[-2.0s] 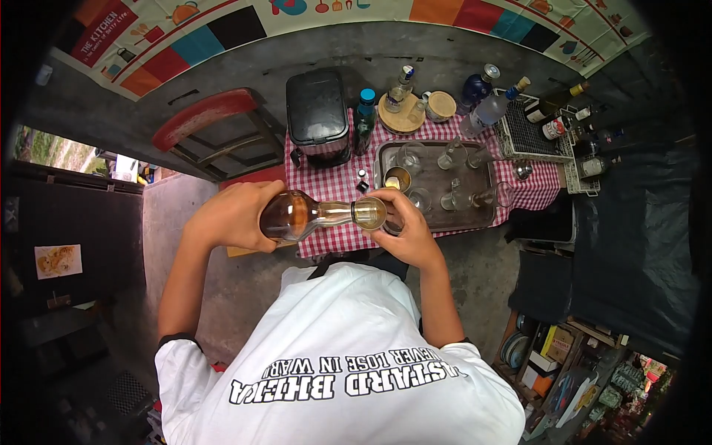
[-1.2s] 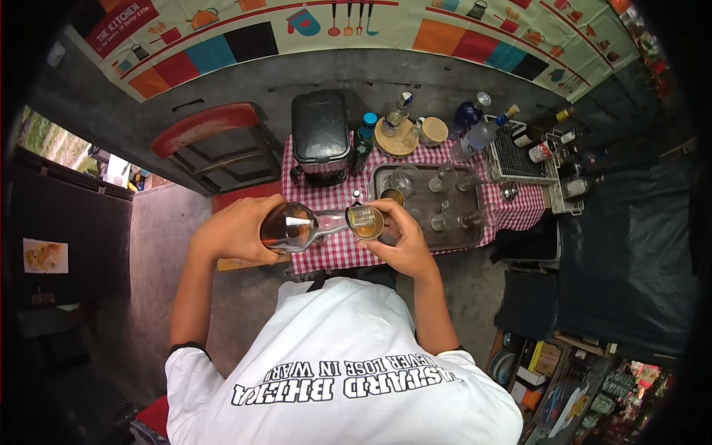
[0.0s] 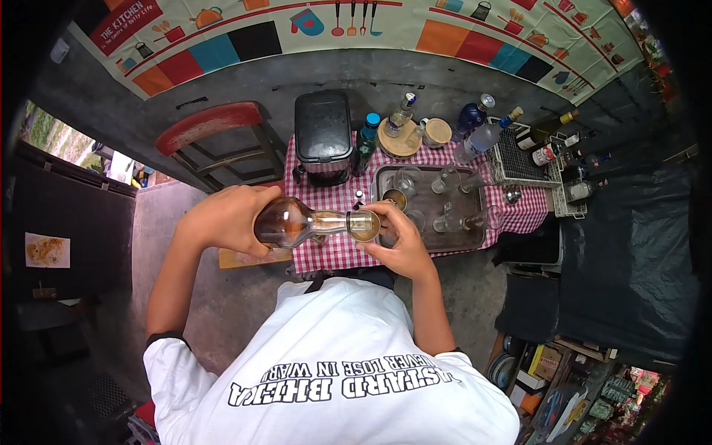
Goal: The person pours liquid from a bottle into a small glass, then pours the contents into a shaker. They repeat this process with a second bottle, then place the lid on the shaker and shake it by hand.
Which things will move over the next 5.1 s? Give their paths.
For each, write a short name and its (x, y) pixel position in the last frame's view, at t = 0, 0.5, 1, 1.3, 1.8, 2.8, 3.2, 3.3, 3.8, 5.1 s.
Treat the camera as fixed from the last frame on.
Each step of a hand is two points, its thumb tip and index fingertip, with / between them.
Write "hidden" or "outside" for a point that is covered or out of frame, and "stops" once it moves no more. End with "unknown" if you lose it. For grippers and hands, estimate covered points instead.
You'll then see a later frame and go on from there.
round glass bottle of amber liquor: (300, 224) (305, 208) (302, 187) (309, 187) (312, 190) stops
small clear shot glass: (365, 225) (372, 219) (385, 219) (393, 219) (404, 213) (419, 197) (412, 198) (411, 197) (413, 188) (381, 242)
left hand: (266, 251)/(270, 208) (280, 242)/(290, 197) (307, 216)/(299, 181) (318, 210)/(305, 182) (324, 209)/(310, 183) (324, 269)/(312, 256) unknown
right hand: (360, 246)/(362, 209) (365, 241)/(371, 202) (375, 238)/(385, 204) (382, 235)/(394, 206) (393, 228)/(404, 201) (415, 209)/(415, 189) (412, 210)/(408, 190) (412, 209)/(407, 189) (414, 201)/(407, 178) (375, 252)/(374, 234)

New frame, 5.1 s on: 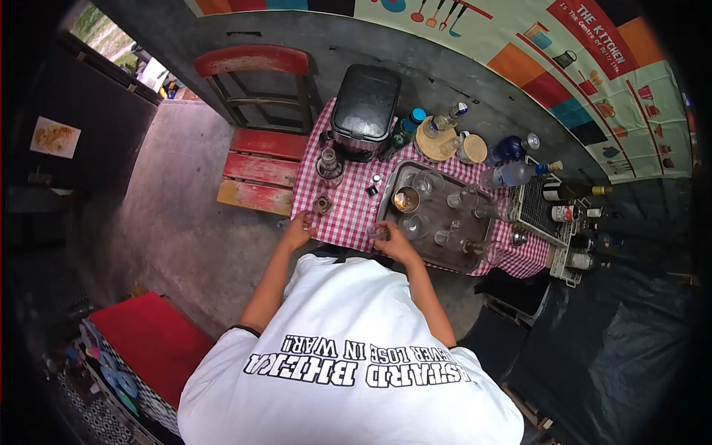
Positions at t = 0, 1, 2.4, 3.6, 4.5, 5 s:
small clear shot glass: (380, 233) (372, 239) (475, 238) (499, 254) (495, 254) (493, 256)
small clear bottle of yellow liquid: (323, 205) (320, 202) (442, 236) (484, 251) (482, 254) (481, 257)
left hand: (316, 231)/(308, 212) (326, 215)/(323, 196) (412, 249)/(413, 220) (444, 259)/(452, 229) (440, 261)/(447, 232) (439, 264)/(446, 235)
right hand: (371, 241)/(377, 223) (361, 246)/(373, 233) (466, 256)/(478, 222) (489, 270)/(503, 239) (485, 270)/(498, 240) (483, 272)/(496, 241)

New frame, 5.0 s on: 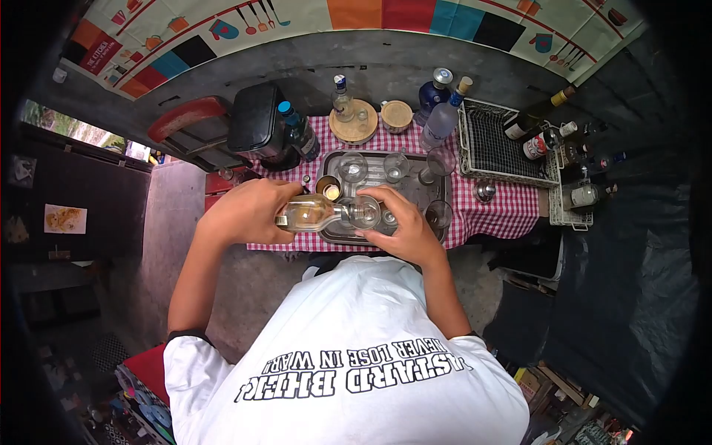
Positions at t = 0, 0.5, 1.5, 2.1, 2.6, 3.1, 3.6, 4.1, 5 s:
small clear shot glass: (365, 212) (364, 213) (311, 198) (324, 205) (328, 188) (327, 179) (322, 177) (328, 199) (314, 207)
small clear bottle of yellow liquid: (309, 214) (308, 214) (263, 208) (271, 222) (277, 216) (279, 215) (280, 215) (279, 215) (284, 220)
left hand: (287, 235)/(286, 204) (286, 235)/(284, 206) (258, 228)/(266, 194) (277, 231)/(274, 210) (282, 226)/(280, 204) (282, 225)/(281, 204) (282, 226)/(282, 203) (283, 226)/(283, 204) (288, 234)/(285, 211)
right hand: (361, 235)/(359, 193) (360, 237)/(358, 194) (305, 223)/(307, 179) (315, 217)/(326, 192) (321, 202)/(331, 176) (321, 191)/(332, 165) (318, 192)/(325, 165) (319, 209)/(329, 189) (311, 224)/(310, 193)

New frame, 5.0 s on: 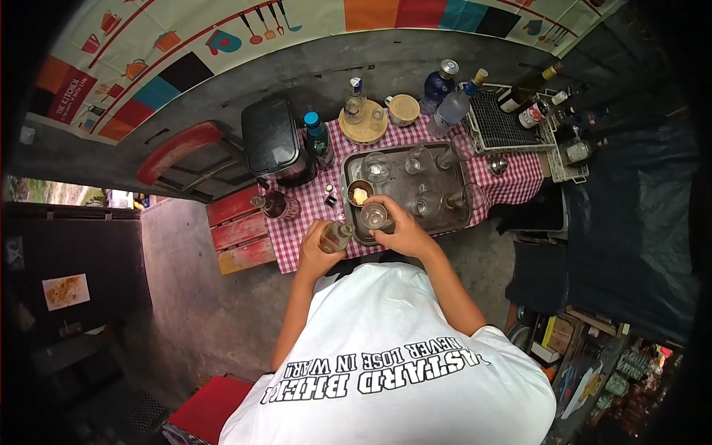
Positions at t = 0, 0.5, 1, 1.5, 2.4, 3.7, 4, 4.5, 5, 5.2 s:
small clear shot glass: (375, 216) (403, 217) (431, 220) (443, 218) (442, 216) (389, 209) (371, 209) (344, 212) (326, 217) (323, 218)
small clear bottle of yellow liquid: (335, 236) (368, 241) (393, 240) (404, 234) (402, 230) (351, 221) (330, 220) (298, 224) (279, 227) (275, 228)
left hand: (342, 249)/(335, 226) (365, 260)/(358, 231) (384, 263)/(374, 237) (391, 258)/(380, 230) (385, 257)/(374, 226) (333, 248)/(321, 223) (315, 246)/(301, 222) (284, 248)/(275, 224) (268, 252)/(256, 227) (266, 251)/(255, 228)
right hand: (375, 233)/(367, 204) (410, 234)/(393, 206) (435, 236)/(422, 208) (447, 234)/(435, 205) (447, 232)/(433, 204) (393, 228)/(378, 194) (376, 227)/(360, 194) (345, 231)/(332, 199) (329, 235)/(314, 202) (326, 235)/(312, 202)

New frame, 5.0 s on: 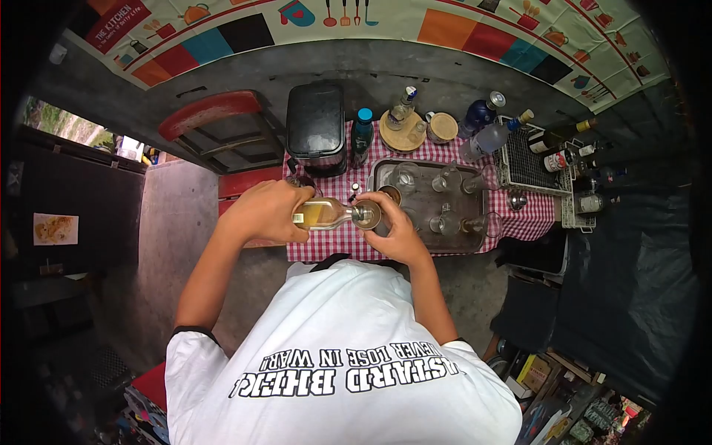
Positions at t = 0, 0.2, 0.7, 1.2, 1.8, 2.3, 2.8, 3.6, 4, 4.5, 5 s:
small clear shot glass: (366, 215) (363, 214) (364, 212) (378, 212) (399, 210) (411, 206) (411, 200) (400, 193) (361, 224) (351, 227) (348, 228)
small clear bottle of yellow liquid: (322, 214) (316, 214) (317, 213) (337, 215) (340, 227) (328, 227) stops
left hand: (302, 237)/(293, 209) (299, 236)/(291, 209) (300, 234)/(290, 209) (314, 238)/(303, 212) (340, 243)/(343, 212) (336, 236)/(330, 213) (336, 232)/(327, 208) (318, 247)/(305, 219) (313, 248)/(304, 221) (301, 245)/(297, 226) (283, 266)/(279, 262)
right hand: (364, 232)/(359, 197) (362, 232)/(356, 197) (364, 231)/(356, 194) (376, 229)/(369, 194) (395, 231)/(390, 195) (407, 220)/(408, 192) (405, 212)/(405, 180) (395, 208)/(400, 175) (358, 233)/(363, 214) (347, 236)/(355, 219) (377, 245)/(381, 223)

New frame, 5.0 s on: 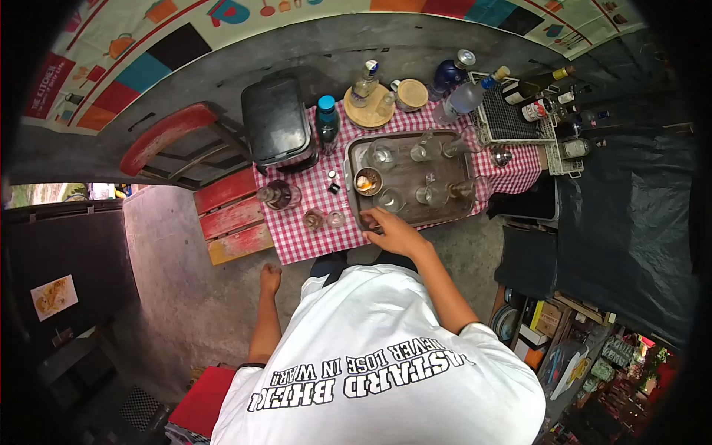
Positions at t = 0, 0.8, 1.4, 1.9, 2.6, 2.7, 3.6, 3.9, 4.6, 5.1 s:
steel cocktail shaker cup: (368, 181) (368, 181) (368, 181) (366, 184) (368, 182) (368, 182) (377, 200) (416, 219) (496, 217) (507, 217)
domed steel shaker lid: (501, 156) (503, 156) (498, 157) (505, 182) (468, 195) (455, 203) (420, 195) (449, 201) (531, 206) (537, 204)
left hand: (278, 268)/(273, 265) (374, 267)/(370, 268) (386, 248)/(378, 245) (370, 205)/(349, 181) (368, 202)/(367, 163) (368, 201)/(367, 164) (399, 221)/(369, 171) (440, 239)/(399, 190) (517, 238)/(496, 189) (527, 231)/(516, 186)
right hand: (367, 235)/(366, 211) (505, 162)/(512, 148) (493, 161)/(498, 149) (504, 184)/(512, 177) (465, 206)/(479, 191) (452, 213)/(465, 198) (424, 200)/(428, 181) (464, 198)/(454, 183) (543, 206)/(533, 186) (539, 223)/(541, 178)

